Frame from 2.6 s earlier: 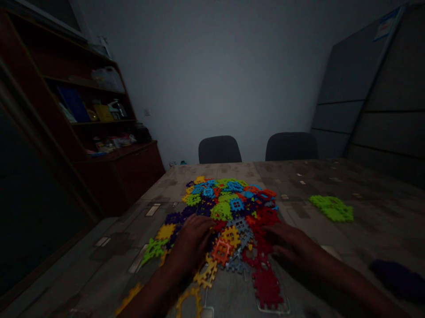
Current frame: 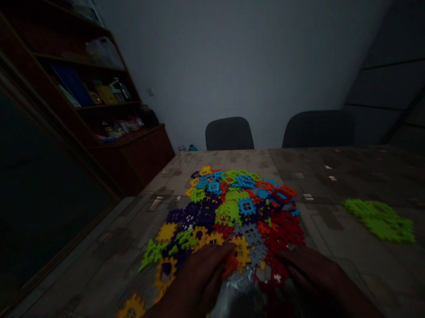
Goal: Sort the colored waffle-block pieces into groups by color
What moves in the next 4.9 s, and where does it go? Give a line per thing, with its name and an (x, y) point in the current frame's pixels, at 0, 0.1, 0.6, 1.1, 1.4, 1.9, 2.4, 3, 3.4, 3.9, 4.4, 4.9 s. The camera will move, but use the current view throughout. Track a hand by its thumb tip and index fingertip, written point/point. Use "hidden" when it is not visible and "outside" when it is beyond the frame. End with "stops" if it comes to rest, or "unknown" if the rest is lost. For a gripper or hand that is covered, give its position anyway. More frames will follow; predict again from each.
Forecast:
orange window waffle piece: (230, 263) (234, 277) outside outside outside stops
yellow window waffle piece: (213, 242) (213, 242) (213, 242) (213, 242) (218, 245) (226, 251) (229, 261) (227, 256) (224, 260) (219, 264) stops
red square waffle piece: (279, 296) (277, 299) (275, 283) (274, 270) (271, 267) hidden hidden hidden hidden hidden hidden hidden
left hand: (221, 269)/(234, 248) (226, 276)/(238, 252) (240, 299)/(249, 291) outside/(256, 306) (218, 256)/(223, 241) (216, 254)/(223, 253) (224, 277)/(237, 250) (220, 260)/(228, 256) (213, 254)/(224, 259) (203, 239)/(215, 231) (206, 230)/(217, 223) (193, 246)/(202, 229)
right hand: (290, 264)/(273, 257) (291, 264)/(274, 256) (284, 298)/(259, 269) (288, 287)/(265, 253) (287, 271)/(274, 251) (284, 273)/(268, 261) (275, 286)/(256, 276) (267, 248)/(253, 248) (237, 300)/(228, 286) outside/(229, 307) outside outside/(243, 305)

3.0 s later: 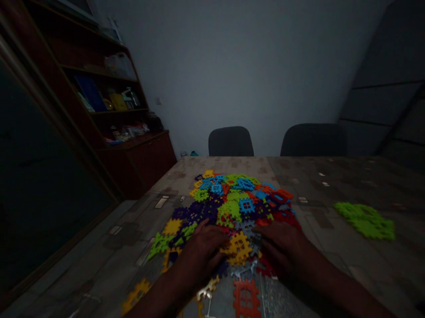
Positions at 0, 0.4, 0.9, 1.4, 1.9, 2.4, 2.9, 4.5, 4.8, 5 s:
yellow window waffle piece: (240, 246) (240, 246) (240, 246) (240, 246) (240, 246) (240, 246) (240, 246) (311, 305) (312, 307) (309, 302)
yellow window waffle piece: (228, 248) (226, 252) (221, 255) (221, 255) (221, 255) (221, 255) (224, 256) (264, 315) (283, 312) (293, 310)
left hand: (222, 252)/(229, 248) (216, 247)/(226, 251) (207, 233)/(218, 227) (211, 224)/(220, 219) (199, 238)/(206, 224) (211, 245)/(216, 232) (219, 248)/(225, 245) outside/(275, 296) unknown
right hand: (264, 239)/(252, 240) (237, 292)/(229, 277) (235, 310)/(231, 293) outside/(256, 310) outside/(243, 294) (285, 280)/(270, 275) (282, 265)/(282, 277) outside/(293, 268) stops

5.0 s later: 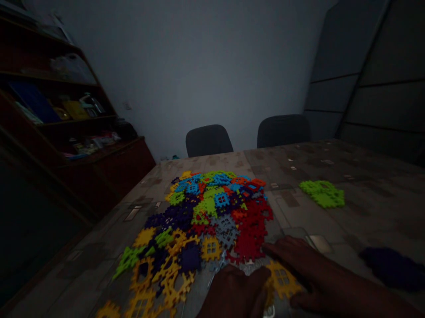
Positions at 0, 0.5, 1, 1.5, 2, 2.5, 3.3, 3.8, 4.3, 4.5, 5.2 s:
yellow window waffle piece: (282, 278) (286, 277) (286, 270) (285, 278) (289, 280) (291, 288) (289, 283) (289, 283) (290, 281) (290, 282) (265, 293)
yellow window waffle piece: (268, 290) (257, 288) (261, 301) (265, 305) (265, 303) (265, 296) (266, 292) stops
left hand: (263, 300)/(267, 280) (254, 316)/(255, 281) outside/(264, 279) outside/(263, 276) outside/(266, 283) (249, 276)/(255, 271) outside/(263, 277) outside/(264, 277) (198, 236)/(205, 222) (182, 230)/(188, 218) (168, 225)/(174, 216)
right hand: (299, 306)/(265, 251) (303, 298)/(271, 251) (299, 279)/(268, 248) (302, 298)/(267, 251) (305, 301)/(270, 250) (311, 314)/(267, 254) (301, 306)/(267, 252) (302, 307)/(269, 253) (310, 305)/(270, 248) (310, 304)/(270, 246) (284, 315)/(253, 257)

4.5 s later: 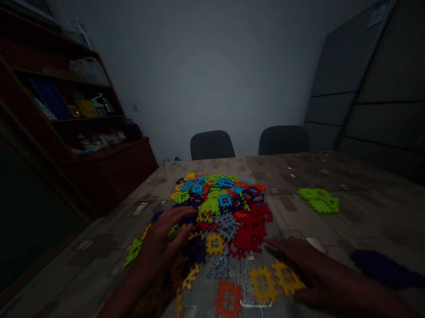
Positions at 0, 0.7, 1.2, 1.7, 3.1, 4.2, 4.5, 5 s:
yellow window waffle piece: (287, 277) (264, 287) (265, 283) (265, 283) hidden hidden hidden hidden
yellow window waffle piece: (214, 243) (214, 243) (214, 243) (216, 243) (265, 284) stops
yellow arch frame waffle piece: hidden (166, 311) (166, 311) hidden hidden (172, 313) (197, 261) (200, 275)
left hand: (192, 223)/(196, 213) (177, 219)/(182, 212) (182, 232)/(188, 221) (206, 268)/(211, 251) (220, 248)/(226, 238) outside/(175, 289) (190, 274)/(196, 246) (190, 286)/(203, 266)
right hand: (304, 298)/(269, 244) (280, 308)/(253, 254) (273, 299)/(254, 255) (274, 301)/(258, 252) (272, 308)/(254, 247) (272, 282)/(257, 250) (274, 272)/(261, 245) (275, 269)/(261, 250)

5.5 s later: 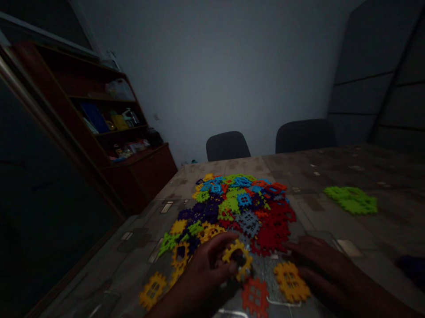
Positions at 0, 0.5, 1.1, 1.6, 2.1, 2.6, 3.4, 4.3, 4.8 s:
yellow arch frame waffle piece: (237, 260) (274, 272) (289, 292) (328, 273) (328, 273) (327, 271) (327, 268) (324, 275) (324, 275)
yellow window waffle piece: hidden (214, 234) (214, 234) (217, 234) (216, 230) (285, 277) (291, 281) stops
left hand: (237, 270)/(237, 240) (274, 282)/(273, 242) (292, 299)/(280, 247) (208, 234)/(212, 217) (217, 238)/(219, 219) (300, 316)/(281, 263) (224, 221)/(223, 208) (211, 248)/(225, 232) (209, 239)/(224, 220)
right hand: (301, 269)/(283, 250) (299, 315)/(276, 249) (305, 316)/(275, 257) (339, 276)/(311, 235) (325, 257)/(308, 233) (303, 314)/(283, 238) (345, 276)/(309, 233) (336, 291)/(304, 246) (324, 266)/(305, 241)

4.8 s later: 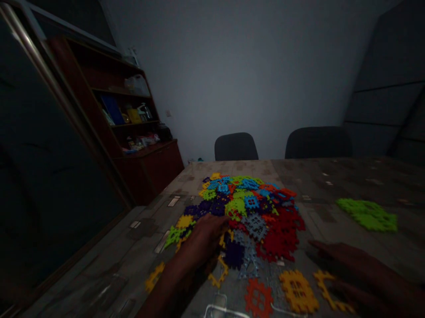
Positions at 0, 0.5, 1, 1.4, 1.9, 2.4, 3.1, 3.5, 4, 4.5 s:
yellow arch frame waffle piece: (218, 271) (218, 271) (218, 271) (218, 271) (217, 271) (221, 273) (218, 280) (217, 279) (222, 280) (328, 250)
left hand: (215, 237)/(230, 220) (201, 219)/(214, 204) (199, 208)/(206, 200) (201, 209)/(209, 201) (195, 206)/(203, 199) (194, 205)/(201, 198) (191, 206)/(198, 197) (192, 205)/(199, 198) (193, 206)/(201, 199) (199, 206)/(204, 201)
right hand: (334, 280)/(314, 251) (325, 271)/(308, 243) (226, 258)/(218, 218) (226, 235)/(216, 216) (223, 259)/(204, 240) (240, 254)/(218, 239) (230, 290)/(193, 263) (230, 283)/(194, 261) (236, 282)/(196, 259) (331, 265)/(306, 219)

